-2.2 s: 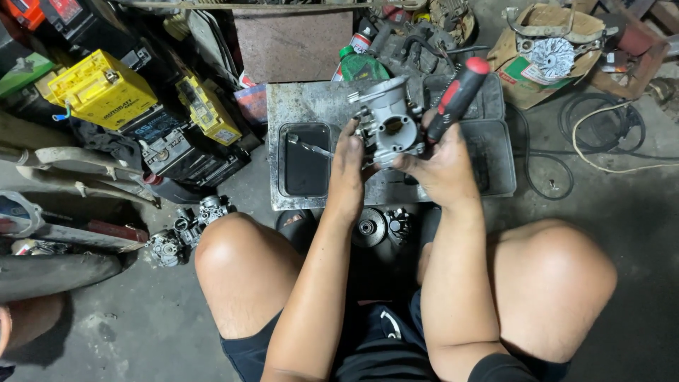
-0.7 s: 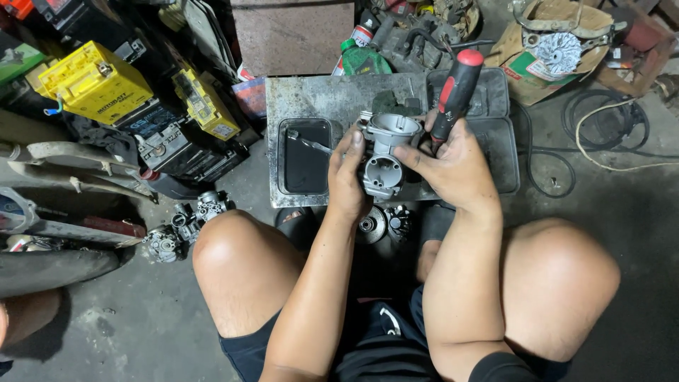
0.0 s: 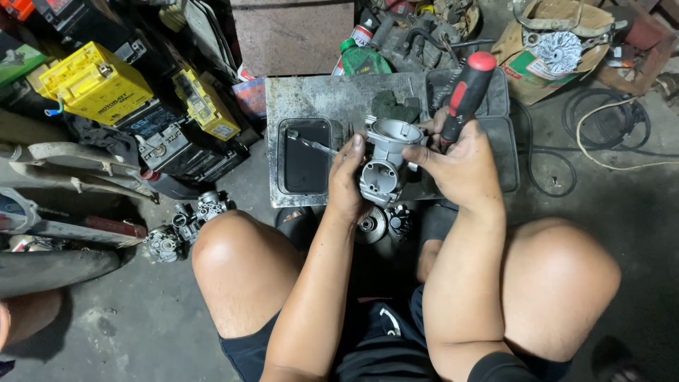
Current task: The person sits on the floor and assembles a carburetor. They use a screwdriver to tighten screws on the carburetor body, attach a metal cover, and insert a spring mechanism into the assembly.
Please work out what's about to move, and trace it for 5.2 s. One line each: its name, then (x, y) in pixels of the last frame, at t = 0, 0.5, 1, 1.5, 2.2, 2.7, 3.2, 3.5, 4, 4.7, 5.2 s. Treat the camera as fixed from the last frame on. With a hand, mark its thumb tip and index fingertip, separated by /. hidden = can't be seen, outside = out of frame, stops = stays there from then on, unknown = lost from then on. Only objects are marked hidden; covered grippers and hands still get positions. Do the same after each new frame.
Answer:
silver carburetor body: (387, 159) (384, 161) (339, 144) (352, 145) (372, 161) (389, 175) (393, 179) (395, 176) (385, 159) (380, 136) (369, 139)
red and black screwdriver: (463, 104) (469, 106) (411, 107) hidden hidden (371, 133) (371, 133) (371, 133) hidden hidden hidden
left hand: (359, 139)/(373, 129) (347, 143)/(375, 135) (312, 135)/(327, 104) (324, 139)/(317, 97) (343, 153)/(343, 108) (377, 164)/(369, 120) (378, 165)/(369, 119) (381, 161)/(368, 118) (357, 148)/(361, 127) (351, 135)/(352, 126) (326, 131)/(355, 117)
right hand: (404, 150)/(435, 136) (408, 143)/(437, 140) (408, 130)/(412, 119) (386, 153)/(395, 139) (409, 117)/(412, 92) (409, 155)/(409, 146) (416, 171)/(414, 154) (425, 159)/(417, 148) (451, 122)/(446, 106) (392, 159)/(406, 129) (433, 136)/(430, 137)

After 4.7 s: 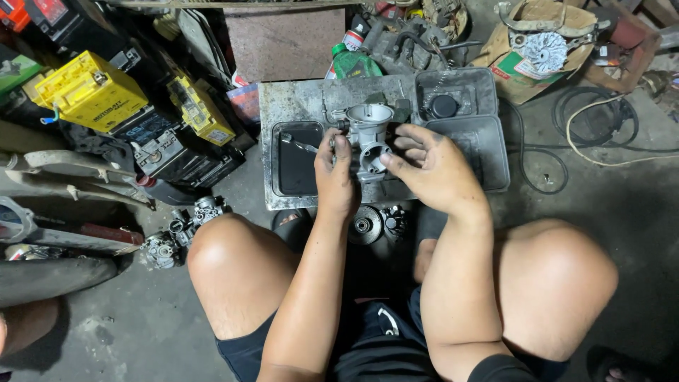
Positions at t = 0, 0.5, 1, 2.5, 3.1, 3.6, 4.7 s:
silver carburetor body: (369, 140) (359, 143) (354, 148) (336, 156) (376, 156) (374, 139) (363, 146)
left hand: (341, 140)/(342, 131) (316, 136)/(344, 122) (310, 140)/(343, 125) (293, 149)/(325, 133) (350, 146)/(358, 142) (360, 124)/(346, 137) (331, 142)/(352, 126)
right hand: (381, 162)/(394, 132) (421, 138)/(418, 140) (414, 137)/(406, 136) (390, 161)/(386, 160) (394, 127)/(389, 112) (375, 124)/(393, 88) (449, 146)/(459, 135)

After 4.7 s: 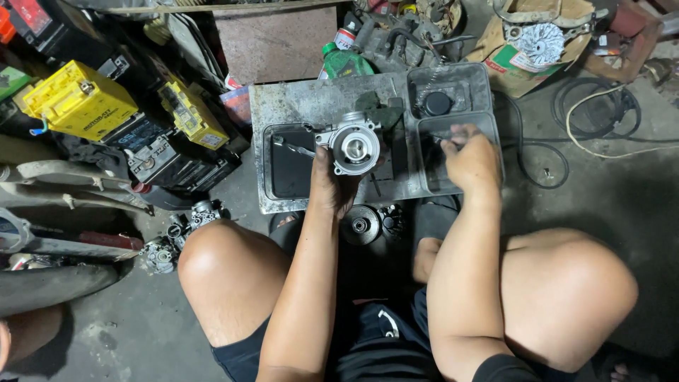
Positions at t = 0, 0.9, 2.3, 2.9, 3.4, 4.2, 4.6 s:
silver carburetor body: (353, 146) (360, 150) (360, 148) (370, 148) (372, 152) (370, 157) (371, 158)
black diaphragm slide with needle: (439, 143) (458, 120) (424, 113) (421, 119) (387, 118) (377, 129) (377, 130)
left hand: (320, 144)/(342, 127) (328, 140)/(345, 139) (330, 135)/(339, 135) (336, 140)/(333, 141) (340, 142)/(334, 145) (345, 127)/(356, 152) (343, 125)/(358, 155)
right hand: (443, 144)/(452, 132) (481, 114)/(483, 117) (444, 114)/(449, 105) (419, 122)/(438, 114) (384, 126)/(391, 107) (378, 139)/(375, 127) (380, 137)/(375, 125)

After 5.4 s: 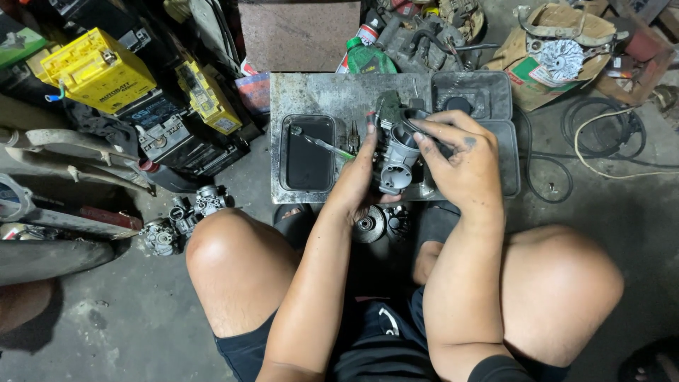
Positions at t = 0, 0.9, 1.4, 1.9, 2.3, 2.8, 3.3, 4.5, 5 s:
silver carburetor body: (398, 159) (399, 155) (400, 152) (400, 151) (403, 150) (399, 147) (390, 141) (387, 139) (384, 137)
black diaphragm slide with needle: (410, 127) (406, 124) (406, 122) (406, 122) (409, 122) (406, 124) (395, 114) (390, 112) (385, 117)
left hand: (378, 115)/(385, 152) (373, 118)/(380, 149) (376, 115)/(379, 147) (386, 118)/(372, 150) (374, 126)/(361, 151) (364, 116)/(378, 138) (352, 111)/(375, 131) (349, 110)/(366, 129) (353, 116)/(354, 123)
right hand: (419, 136)/(412, 123) (404, 169)/(405, 99) (404, 163)/(404, 99) (403, 164)/(416, 93) (398, 168)/(409, 97) (448, 116)/(442, 93) (409, 157)/(435, 93) (420, 154)/(437, 94) (439, 125)/(435, 112)

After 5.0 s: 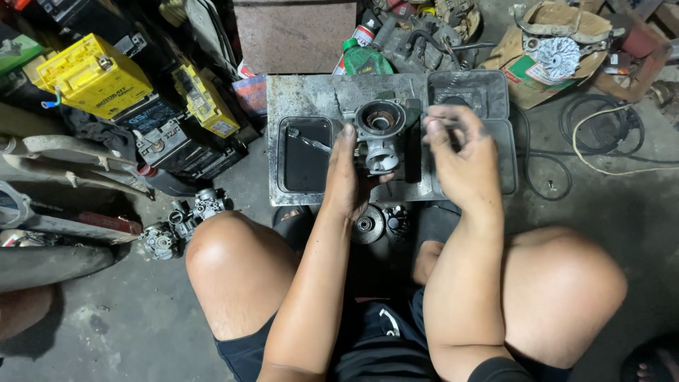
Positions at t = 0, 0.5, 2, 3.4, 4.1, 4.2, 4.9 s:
silver carburetor body: (379, 138) (388, 143) (360, 140) (379, 143) (384, 148) (385, 149) (393, 157)
black diaphragm slide with needle: (380, 118) (390, 135) (362, 139) (381, 144) (387, 147) (389, 148) (398, 155)
long metal coil spring: hidden hidden (451, 87) (466, 74) (463, 92) (467, 97) (479, 112)
left hand: (347, 117)/(349, 124) (366, 130)/(343, 123) (337, 145)/(345, 123) (358, 146)/(363, 123) (363, 145)/(357, 133) (369, 144)/(361, 134) (382, 148)/(356, 135)
right hand: (433, 124)/(430, 112) (419, 132)/(414, 117) (488, 124)/(484, 122) (469, 86)/(467, 57) (473, 79)/(458, 78) (473, 85)/(453, 82) (494, 99)/(458, 86)

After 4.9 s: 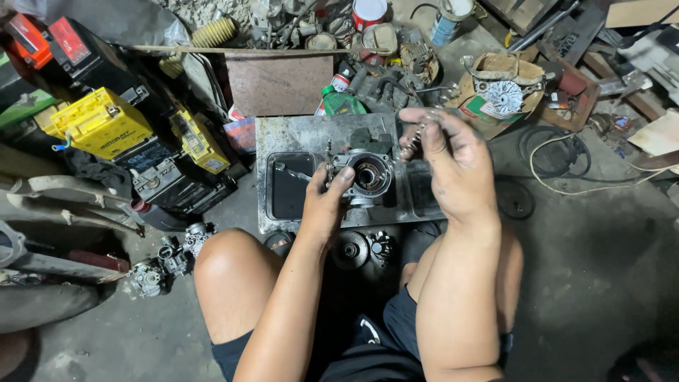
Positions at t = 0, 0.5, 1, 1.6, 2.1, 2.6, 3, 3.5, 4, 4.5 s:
silver carburetor body: (364, 177) (362, 177) (359, 174) (355, 173) stops
black diaphragm slide with needle: (368, 175) (367, 175) (365, 172) (360, 172) stops
long metal coil spring: (421, 132) (404, 138) (375, 154) (364, 156) (362, 156) (366, 157) (357, 158) stops
left hand: (353, 168)/(332, 161) (350, 166)/(325, 161) (347, 164)/(331, 156) (343, 162)/(335, 154) (344, 159)/(340, 153) (344, 160)/(338, 154) (338, 160)/(335, 152) (335, 165)/(333, 157) (337, 166)/(342, 150) (340, 160)/(337, 151)
right hand: (430, 121)/(406, 114) (401, 135)/(392, 118) (363, 162)/(362, 146) (361, 170)/(366, 150) (359, 170)/(362, 154) (358, 177)/(366, 141) (402, 135)/(401, 120) (432, 126)/(498, 86) (571, 234)/(558, 182) (388, 161)/(376, 140)

